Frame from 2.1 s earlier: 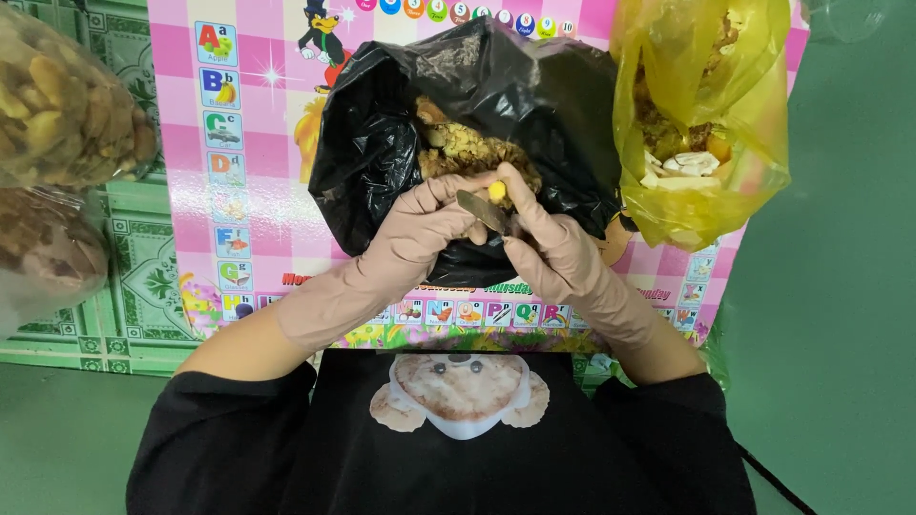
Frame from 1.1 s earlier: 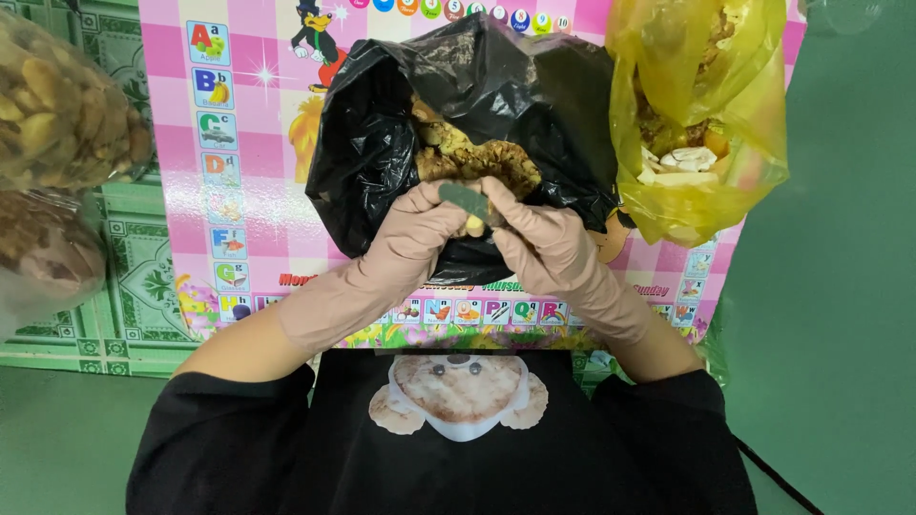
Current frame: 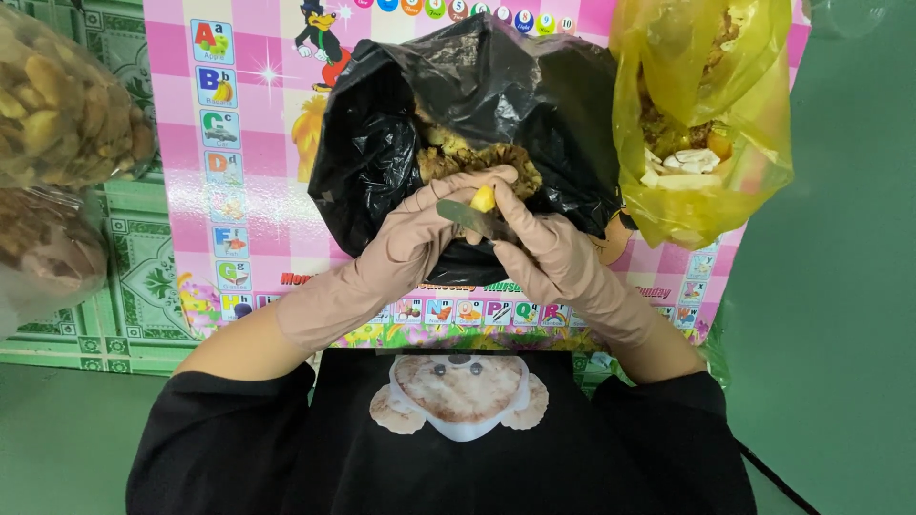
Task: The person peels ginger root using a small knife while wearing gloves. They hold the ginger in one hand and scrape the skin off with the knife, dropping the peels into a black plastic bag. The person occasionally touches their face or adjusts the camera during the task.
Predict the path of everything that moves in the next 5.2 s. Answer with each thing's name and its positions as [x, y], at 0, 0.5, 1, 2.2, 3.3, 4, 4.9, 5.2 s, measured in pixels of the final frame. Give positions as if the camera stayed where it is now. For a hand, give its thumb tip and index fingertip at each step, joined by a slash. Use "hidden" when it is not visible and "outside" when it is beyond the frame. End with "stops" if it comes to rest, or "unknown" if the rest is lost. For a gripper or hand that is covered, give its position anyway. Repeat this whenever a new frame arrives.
small knife with orange handle: [501, 232] [498, 221] [514, 203] [507, 234] [504, 248] [513, 197] [507, 239] [510, 239]
small peeled yellow ginger piece: [482, 202] [481, 201] [480, 197] [479, 220] [491, 228] [480, 202] [486, 227] [490, 213]
left hand: [456, 208]/[493, 180] [483, 204]/[496, 196] [435, 219]/[480, 176] [473, 200]/[477, 194] [477, 236]/[479, 219] [471, 199]/[477, 180] [492, 236]/[482, 228] [482, 225]/[486, 221]
right hand: [503, 246]/[506, 190] [502, 236]/[502, 194] [515, 233]/[499, 180] [505, 252]/[501, 187] [500, 261]/[489, 217] [514, 233]/[511, 170] [509, 261]/[503, 200] [498, 257]/[498, 195]

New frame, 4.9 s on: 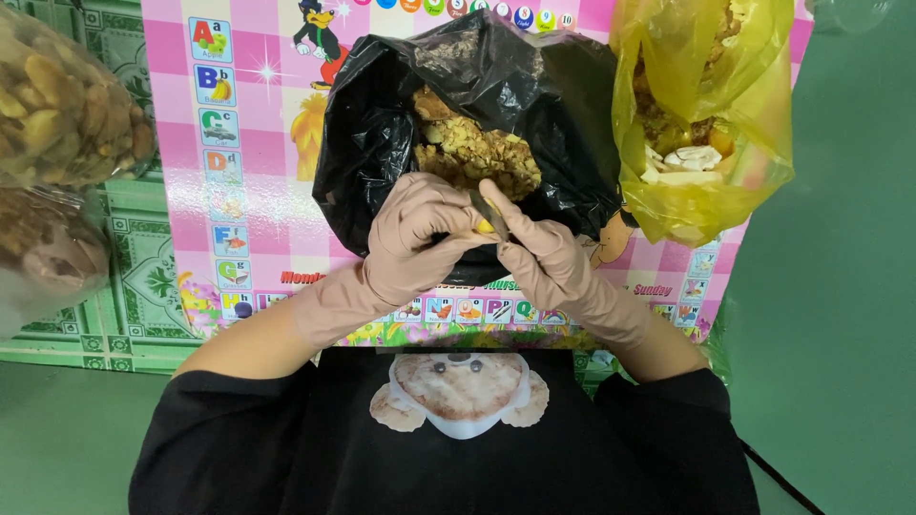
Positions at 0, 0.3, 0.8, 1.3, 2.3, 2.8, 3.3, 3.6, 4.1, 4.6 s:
small knife with orange handle: [507, 236] [509, 236] [504, 235] [507, 239] [511, 236] [507, 228] [524, 197] [528, 192] [520, 196] [519, 192]
small peeled yellow ginger piece: [484, 223] [489, 209] [485, 213] [479, 216] [492, 214] [484, 218] [478, 192] [472, 181] [468, 181] [445, 190]
left hand: [490, 232]/[480, 224] [481, 221]/[484, 217] [482, 220]/[486, 212] [492, 224]/[489, 213] [483, 215]/[490, 200] [495, 219]/[488, 207] [463, 186]/[495, 166] [452, 184]/[493, 152] [443, 163]/[491, 158] [443, 163]/[488, 150]
right hand: [508, 258]/[502, 197] [497, 254]/[497, 191] [503, 257]/[498, 193] [509, 256]/[500, 188] [504, 249]/[490, 202] [509, 252]/[498, 198] [523, 214]/[512, 164] [531, 204]/[504, 178] [523, 207]/[501, 165] [519, 206]/[499, 164]

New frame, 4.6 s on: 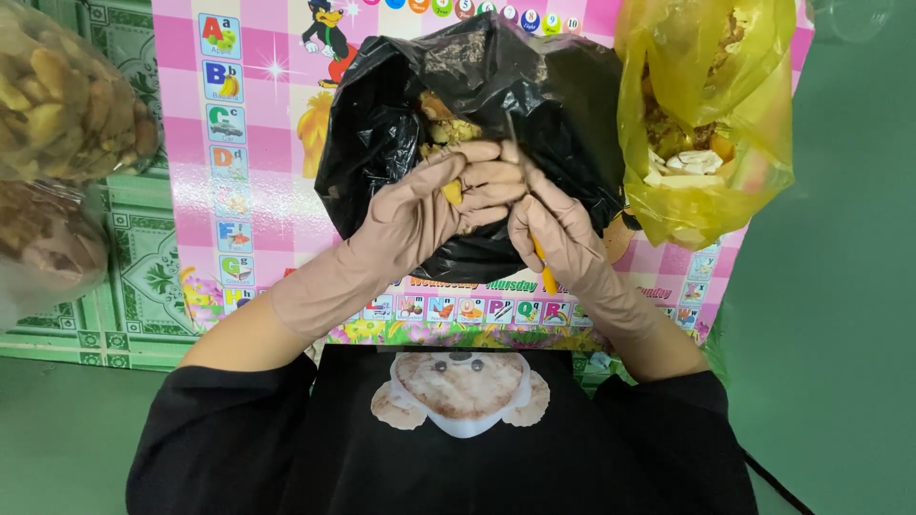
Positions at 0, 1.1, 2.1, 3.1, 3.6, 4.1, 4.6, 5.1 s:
small knife with orange handle: [525, 193] [504, 203] [508, 197] [533, 205] [556, 236] [534, 230] [479, 191] [479, 191]
left hand: [451, 163]/[496, 151] [455, 186]/[471, 127] [442, 168]/[449, 104] [369, 157]/[401, 87] unknown
right hand: [524, 207]/[505, 166] [500, 214]/[498, 162] [500, 206]/[499, 153] [539, 200]/[542, 166] [567, 236]/[559, 217] [567, 209]/[534, 219] [548, 234]/[534, 228] [512, 249]/[507, 215]

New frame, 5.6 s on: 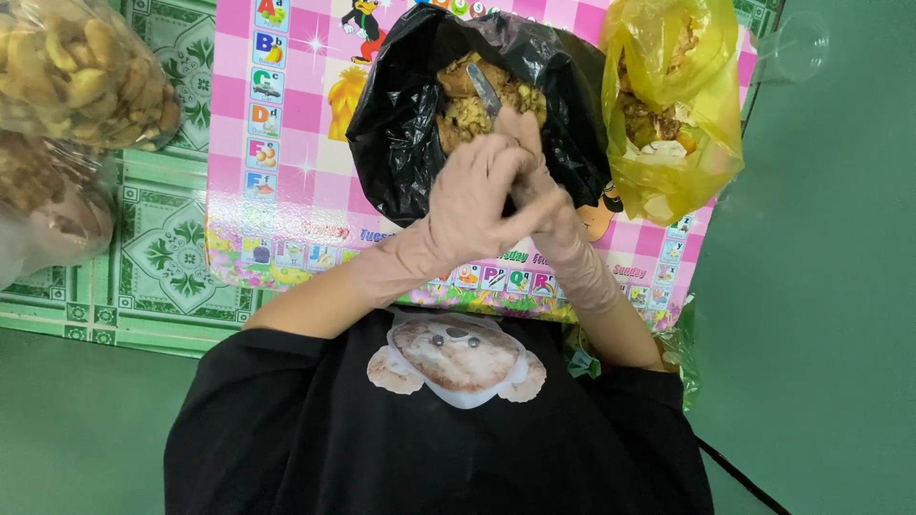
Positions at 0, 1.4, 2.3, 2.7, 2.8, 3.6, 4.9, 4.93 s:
left hand: [551, 183]/[521, 170] [508, 151]/[516, 138] [470, 138]/[484, 163] [490, 151]/[512, 161] [510, 163]/[530, 133] [575, 214]/[539, 180] [579, 183]/[550, 191] [578, 182]/[551, 190]
right hand: [510, 122]/[511, 128] [557, 185]/[519, 119] [551, 176]/[528, 172] [526, 189]/[516, 192] [541, 174]/[512, 167] [558, 165]/[607, 58] [670, 163]/[642, 61] [682, 164]/[647, 57]

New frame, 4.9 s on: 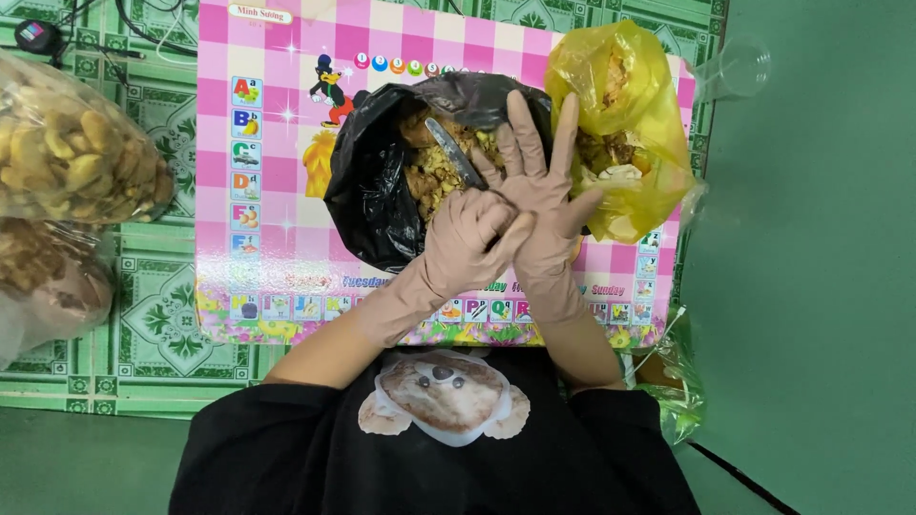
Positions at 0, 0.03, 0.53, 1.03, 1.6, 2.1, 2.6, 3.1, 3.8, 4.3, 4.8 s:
small knife with orange handle: [471, 175] [471, 175] [471, 175] [471, 175] hidden hidden hidden [479, 190] [520, 185] [538, 177] [444, 233]
knobby unpeeled ginger root: [422, 186] [422, 186] [422, 186] [422, 186] [422, 186] [422, 186] hidden hidden hidden [421, 159] [403, 145]
left hand: [528, 217]/[504, 227] [527, 217]/[505, 226] [544, 249]/[521, 243] [552, 279]/[528, 284] [519, 236]/[540, 113] [500, 264]/[530, 120] [386, 108]/[480, 58] [427, 195]/[443, 162] [420, 209]/[418, 162] [420, 190]/[409, 150] [392, 142]/[408, 135]
right hand: [607, 191]/[574, 104] [618, 191]/[576, 102] [618, 195]/[581, 96] [640, 194]/[599, 92] [537, 221]/[521, 149] [464, 264]/[454, 234] [467, 213]/[467, 241] [494, 231]/[495, 202] [521, 207]/[520, 150] [537, 200]/[532, 160] [470, 256]/[446, 226]

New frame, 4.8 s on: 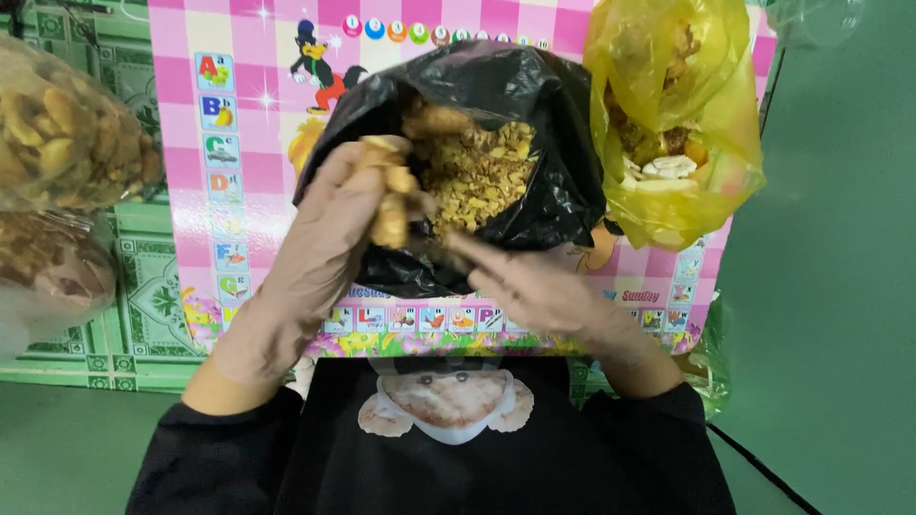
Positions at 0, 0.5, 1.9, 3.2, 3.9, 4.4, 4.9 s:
small knife with orange handle: [451, 250] [533, 231] [601, 223] [576, 267] [553, 296] [512, 224] [523, 188]
black plastic bag with ginger peels: [455, 166] [450, 181] [449, 191] [470, 221] [460, 218] [455, 223] [428, 184]
knobby unpeeled ginger root: [389, 189] [430, 213] [401, 251] [401, 251] [401, 251] [412, 226] [367, 155]
left hand: [380, 165]/[403, 147] [431, 228]/[427, 186] [427, 260]/[400, 266] [475, 346]/[461, 271] [435, 340]/[416, 324] [421, 228]/[401, 168] [382, 144]/[353, 104]
right hand: [482, 278]/[454, 237] [525, 273]/[533, 201] [597, 238]/[583, 231] [570, 307]/[575, 231] [563, 314]/[570, 306] [524, 253]/[489, 211] [514, 227]/[506, 180]

